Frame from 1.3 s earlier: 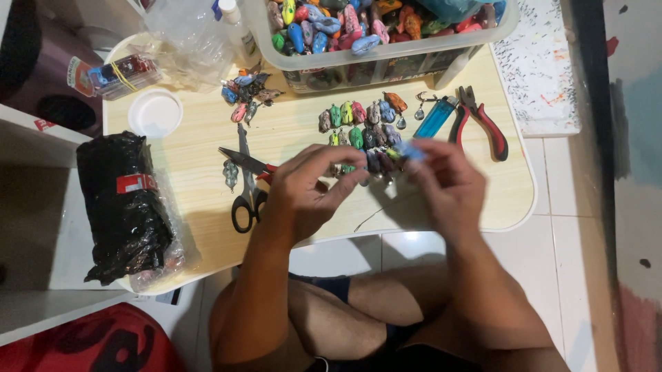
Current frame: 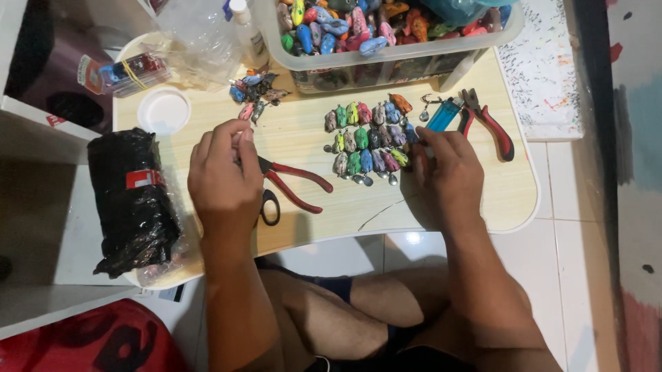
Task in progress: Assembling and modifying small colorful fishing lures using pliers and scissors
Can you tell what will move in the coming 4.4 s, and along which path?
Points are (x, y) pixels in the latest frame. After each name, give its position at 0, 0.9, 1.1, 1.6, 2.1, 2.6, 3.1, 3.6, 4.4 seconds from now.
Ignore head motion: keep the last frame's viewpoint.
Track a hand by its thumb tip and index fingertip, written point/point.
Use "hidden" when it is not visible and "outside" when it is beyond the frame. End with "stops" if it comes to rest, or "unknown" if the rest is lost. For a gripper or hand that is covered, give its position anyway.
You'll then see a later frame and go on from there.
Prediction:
red-handled long-nose pliers: (283, 178) (279, 174) (271, 177) (330, 170) (450, 180) (440, 245) (457, 275) (465, 287) (460, 285)
left hand: (247, 134)/(249, 124) (269, 170)/(276, 155) (263, 168)/(274, 157) (309, 165)/(341, 150) (237, 139)/(216, 121) (253, 145)/(228, 125) (257, 148)/(234, 121) (261, 151)/(238, 134) (262, 148)/(236, 125)
right hand: (418, 155)/(416, 132) (395, 162)/(396, 147) (392, 170)/(393, 154) (381, 196)/(375, 200) (444, 182)/(439, 183) (460, 229)/(449, 243) (461, 256)/(447, 254) (454, 281)/(451, 274) (447, 269)/(449, 276)

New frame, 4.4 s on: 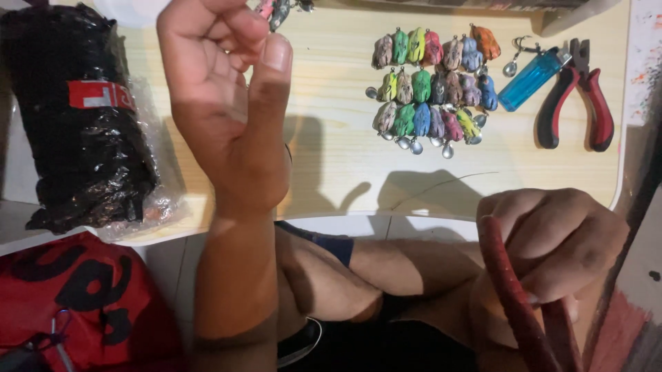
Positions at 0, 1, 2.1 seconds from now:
red-handled long-nose pliers: (522, 305) (444, 147) (373, 131)
left hand: (281, 55)/outside (279, 66)/(252, 30) (359, 129)/(361, 99)
right hand: (555, 314)/(529, 304) (506, 198)/(483, 179) (377, 159)/(385, 144)

